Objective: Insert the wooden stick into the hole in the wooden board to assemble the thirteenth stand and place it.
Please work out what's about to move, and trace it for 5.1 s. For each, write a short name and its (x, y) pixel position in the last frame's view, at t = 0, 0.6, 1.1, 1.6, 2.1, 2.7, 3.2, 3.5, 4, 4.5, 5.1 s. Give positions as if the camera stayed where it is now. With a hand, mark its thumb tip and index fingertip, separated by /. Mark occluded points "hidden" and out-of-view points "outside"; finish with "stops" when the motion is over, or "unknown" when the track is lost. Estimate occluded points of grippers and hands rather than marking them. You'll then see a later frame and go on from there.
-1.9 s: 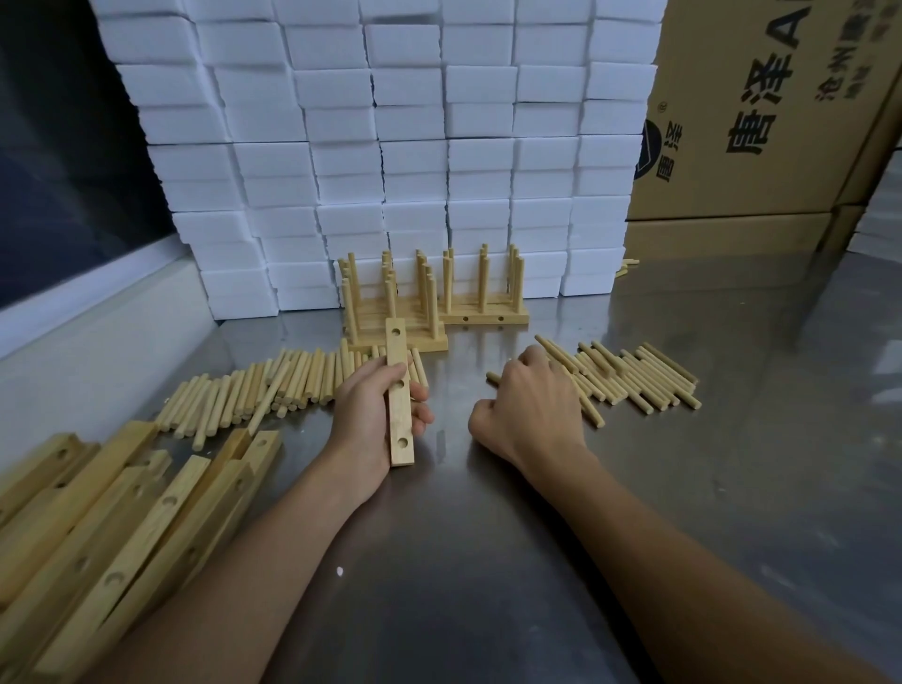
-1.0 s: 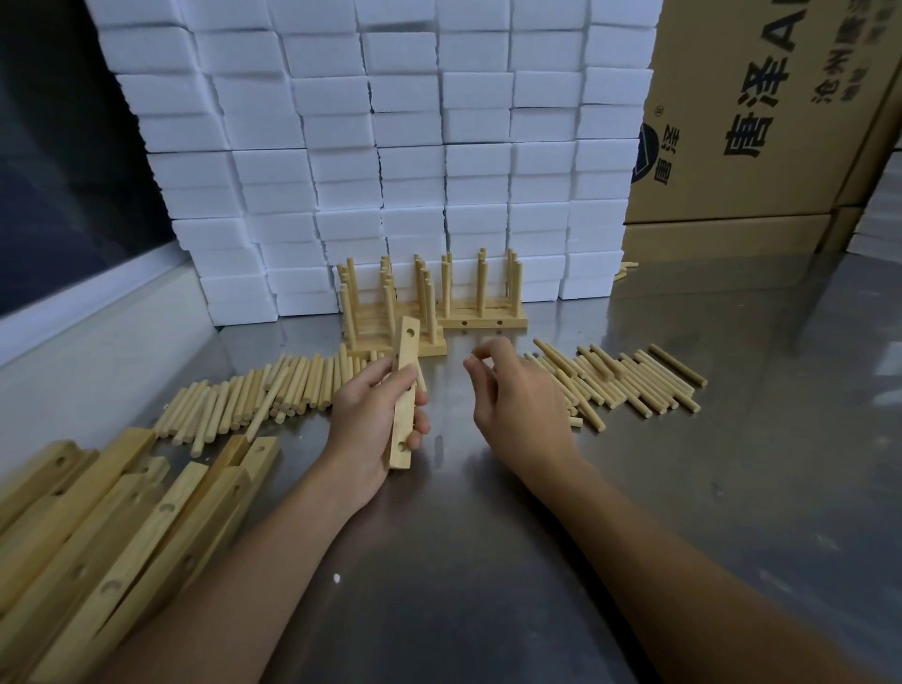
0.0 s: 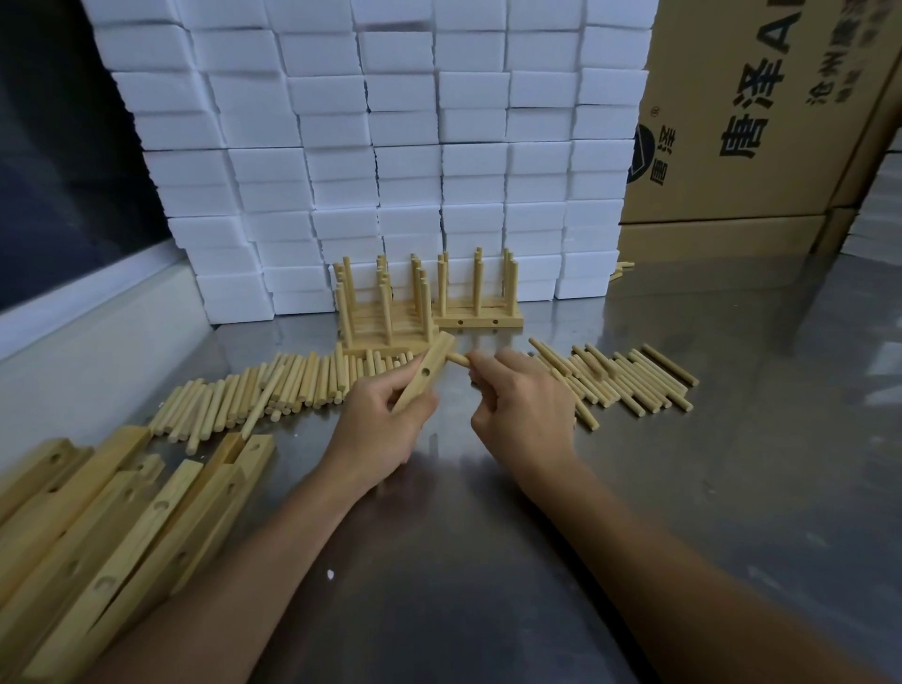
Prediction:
wooden board with holes: (417, 385) (419, 396) (417, 398) (408, 389) (360, 402) (361, 401) (357, 401) (357, 396) (363, 381) (394, 376) (400, 367)
round wooden stick: (464, 361) (466, 381) (462, 382) (464, 366) (369, 313) (368, 311) (348, 310) (346, 306) (372, 297) (431, 308) (465, 330)
round wooden stick: hidden hidden hidden hidden (473, 390) (474, 388) (465, 359) (480, 367) (489, 368) (444, 372) (428, 381)
left hand: (430, 387)/(441, 340) (429, 407)/(434, 357) (419, 410)/(436, 355) (419, 391)/(425, 346) (372, 372)/(374, 373) (370, 369)/(378, 369) (364, 368)/(378, 371) (361, 376)/(377, 371) (374, 386)/(386, 375) (401, 388)/(416, 374) (407, 398)/(419, 366)
right hand: (492, 379)/(473, 375) (476, 383)/(455, 391) (473, 393)/(464, 405) (481, 350)/(474, 371) (494, 384)/(503, 390) (478, 383)/(488, 381) (463, 357)/(476, 375) (458, 363)/(476, 381) (469, 359)/(483, 367) (443, 370)/(439, 361) (432, 380)/(431, 382)

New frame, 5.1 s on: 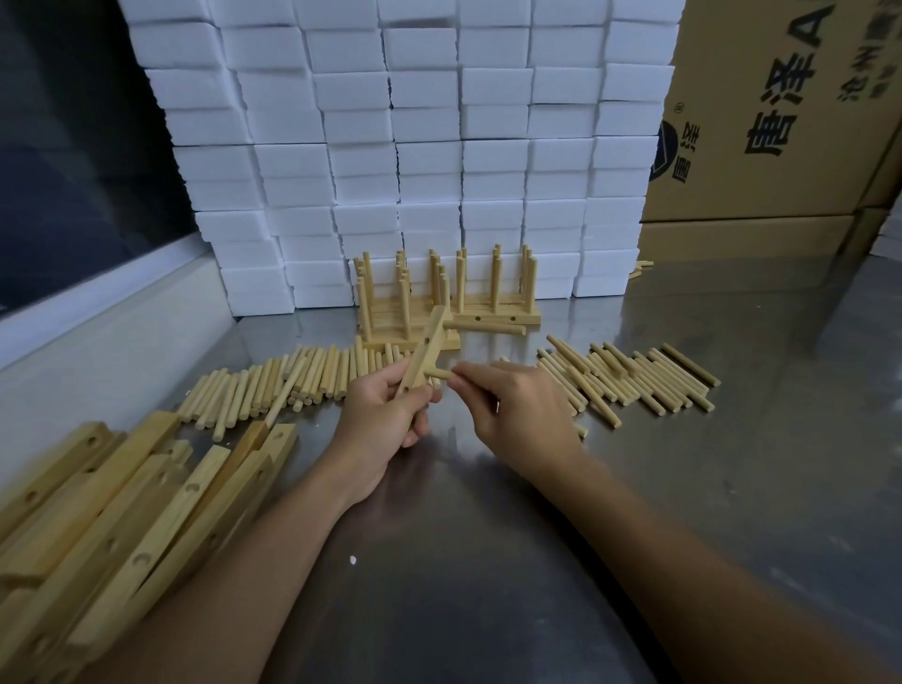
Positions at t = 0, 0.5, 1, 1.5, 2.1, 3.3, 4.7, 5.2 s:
wooden board with holes: (420, 361) (428, 364) (431, 368) (434, 372) (427, 359) (381, 382) (374, 380) (391, 383)
round wooden stick: (485, 326) (499, 348) (499, 348) (503, 361) (488, 344) (394, 292) (383, 276) (401, 289)
round wooden stick: (448, 375) (449, 383) (448, 384) (457, 395) (467, 390) (392, 330) (378, 321) (398, 332)
round wooden stick: hidden hidden hidden hidden hidden hidden (475, 351) (453, 401)
left hand: (426, 391)/(438, 361) (429, 392)/(448, 352) (430, 393)/(458, 369) (431, 398)/(461, 374) (423, 372)/(433, 399) (372, 353)/(407, 366) (366, 348)/(406, 354) (389, 360)/(423, 362)
right hand: (453, 374)/(451, 376) (454, 381)/(462, 398) (452, 389)/(478, 407) (467, 381)/(457, 413) (466, 348)/(444, 392) (509, 391)/(509, 385) (485, 364)/(476, 348) (429, 390)/(458, 404)

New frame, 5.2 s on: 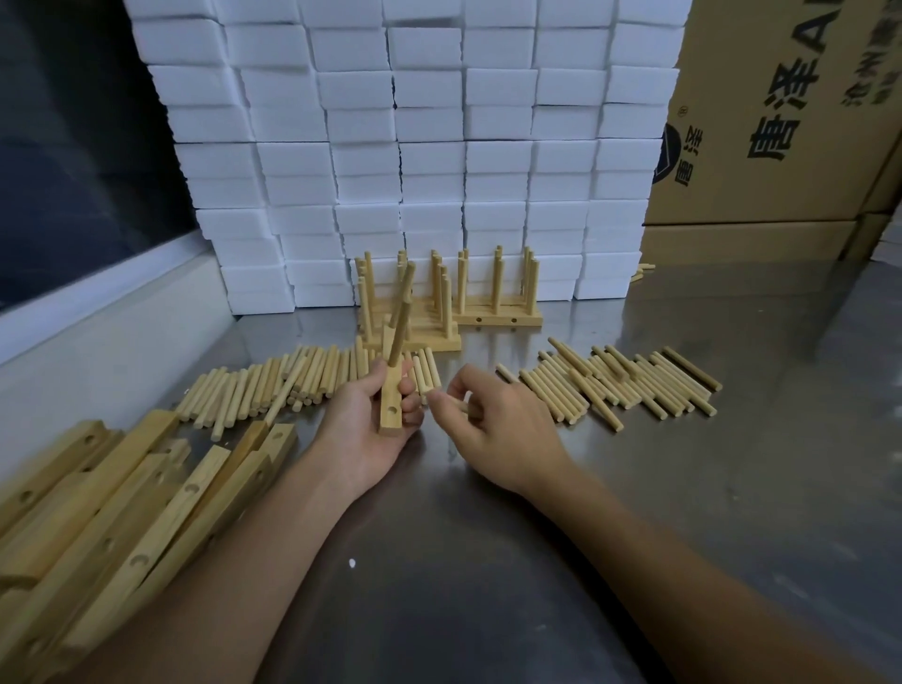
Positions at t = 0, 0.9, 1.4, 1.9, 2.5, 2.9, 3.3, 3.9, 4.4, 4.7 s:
wooden board with holes: (392, 384) (403, 377) (411, 366) (411, 364) (412, 362) (406, 375) (411, 368) (471, 346) (511, 322) (502, 320)
round wooden stick: (403, 289) (438, 301) (452, 305) (452, 303) (456, 304) (422, 295) (381, 294) (447, 288) (487, 283) (465, 285)
round wooden stick: (399, 333) (434, 347) (445, 355) (442, 353) (447, 354) (436, 333) (431, 316) (492, 300) (523, 283) (502, 285)
round wooden stick: (454, 403) (414, 416) hidden hidden hidden (436, 395) (484, 338) (542, 316) (566, 283) (542, 281)
left hand: (390, 360)/(424, 363) (400, 357)/(423, 361) (405, 359)/(428, 364) (408, 356)/(429, 360) (405, 358)/(430, 363) (399, 361)/(421, 366) (420, 364)/(423, 353) (404, 367)/(412, 370) (410, 390)/(404, 366) (409, 387)/(404, 365)
right hand: (430, 392)/(459, 406) (413, 403)/(411, 411) (413, 417)/(423, 419) (410, 405)/(425, 424) (414, 408)/(429, 413) (429, 387)/(436, 399) (468, 342)/(470, 363) (509, 342)/(517, 371) (550, 316)/(562, 327) (535, 314)/(544, 316)

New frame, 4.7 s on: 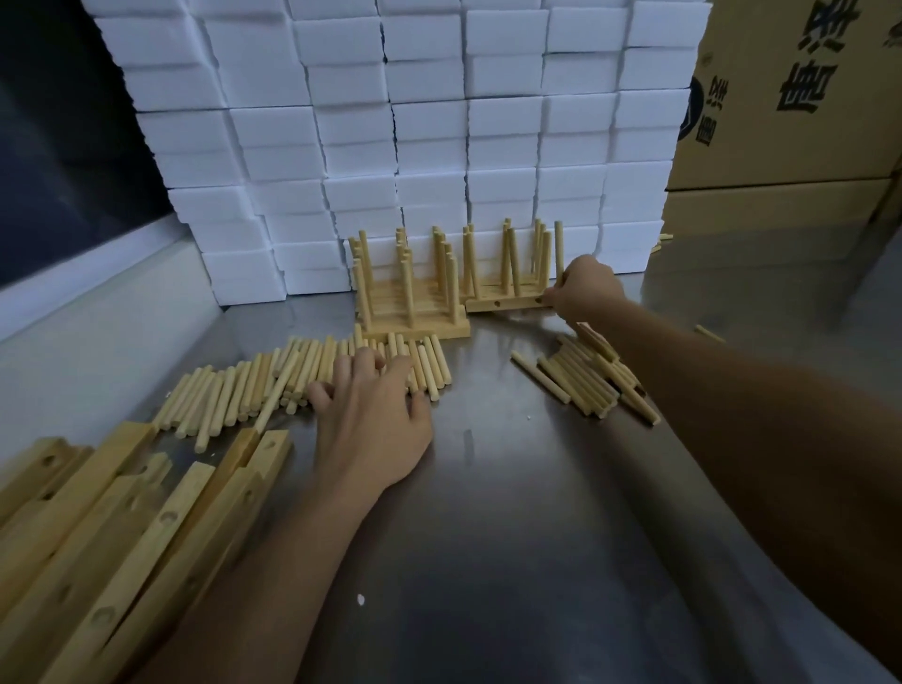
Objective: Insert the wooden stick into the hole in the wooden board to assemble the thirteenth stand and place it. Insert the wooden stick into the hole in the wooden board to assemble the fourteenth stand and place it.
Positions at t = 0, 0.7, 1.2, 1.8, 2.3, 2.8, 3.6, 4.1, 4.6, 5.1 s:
wooden board with holes: (259, 479) (259, 479) (259, 479) (259, 479) (335, 427) (405, 378) (417, 407) (423, 408) (425, 409) (440, 415)
round wooden stick: (540, 378) (540, 378) (540, 378) (540, 378) (540, 378) (540, 378) (541, 382) (516, 373) (545, 384) (523, 370)
left hand: (417, 382)/(409, 356) (418, 385)/(410, 358) (399, 374)/(386, 383) (426, 393)/(409, 396) (371, 420)/(363, 418) (424, 351)/(424, 346) (429, 376)/(444, 364) (439, 378)/(444, 362) (442, 378)/(447, 361) (467, 391)/(458, 354)
right hand: (551, 293)/(561, 295) (563, 277)/(571, 280) (501, 396)/(507, 422) (490, 398)/(498, 419) (488, 398)/(496, 418) (487, 399)/(495, 417) (545, 384)/(547, 390) (540, 392)/(532, 360) (499, 349)/(541, 400) (499, 352)/(529, 392)

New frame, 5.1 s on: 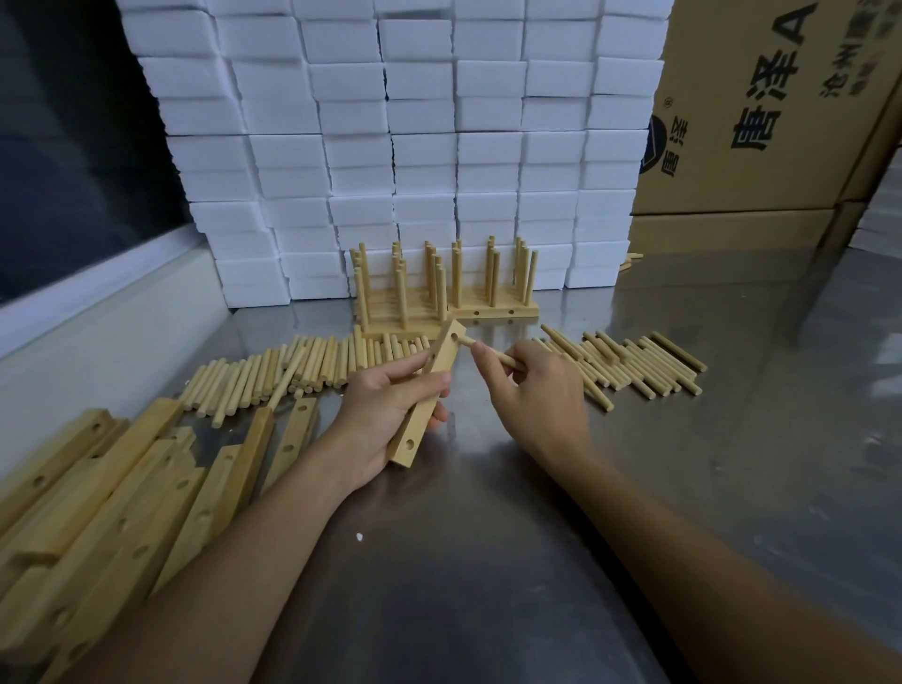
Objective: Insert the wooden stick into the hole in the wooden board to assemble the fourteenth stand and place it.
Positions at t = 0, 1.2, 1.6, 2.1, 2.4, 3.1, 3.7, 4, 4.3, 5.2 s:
wooden board with holes: (427, 394) (426, 388) (424, 391) (438, 393) (440, 415) (400, 391) (388, 390) stops
round wooden stick: (492, 353) (477, 362) (483, 365) (499, 364) (508, 347) (416, 306) (396, 302) (398, 301) (399, 301) (385, 302)
round wooden stick: hidden hidden hidden hidden hidden hidden (504, 372) (493, 350) (499, 352) (500, 362)
left hand: (450, 377)/(443, 347) (435, 393)/(447, 349) (436, 391)/(452, 355) (457, 377)/(470, 359) (460, 383)/(466, 401) (411, 357)/(430, 372) (391, 351)/(421, 364) (392, 351)/(421, 365) (392, 349)/(420, 363) (391, 350)/(417, 358)
right hand: (477, 345)/(502, 380) (480, 360)/(486, 390) (474, 361)/(487, 368) (483, 358)/(488, 361) (479, 358)/(477, 358) (500, 381)/(506, 384) (509, 397)/(501, 362) (485, 349)/(492, 355) (486, 351)/(493, 370) (470, 349)/(496, 361)

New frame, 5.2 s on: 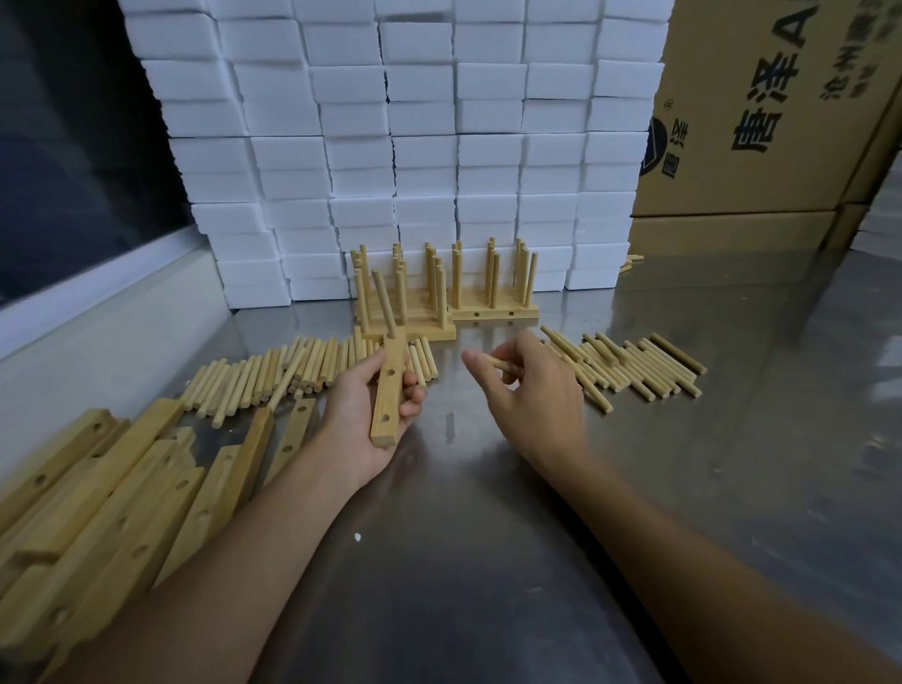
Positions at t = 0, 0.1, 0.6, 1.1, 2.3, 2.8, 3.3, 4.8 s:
wooden board with holes: (389, 388) (389, 388) (389, 390) (402, 395) (410, 407) (436, 376) (405, 382) (406, 382)
round wooden stick: (385, 303) (380, 304) (387, 304) (415, 303) (435, 306) (411, 302) (354, 326) (354, 326)
round wooden stick: (499, 364) (497, 368) (475, 356) (453, 352) (416, 350) (458, 327) (403, 333) (402, 333)
left hand: (391, 351)/(417, 359) (389, 350)/(413, 358) (389, 350)/(414, 361) (403, 350)/(447, 355) (414, 363)/(435, 377) (432, 355)/(462, 357) (402, 362)/(421, 363) (401, 362)/(418, 360)
right hand: (469, 350)/(495, 362) (464, 357)/(492, 368) (450, 354)/(448, 347) (435, 349)/(427, 366) (408, 350)/(423, 375) (447, 321)/(441, 337) (503, 368)/(510, 369) (510, 349)/(503, 362)

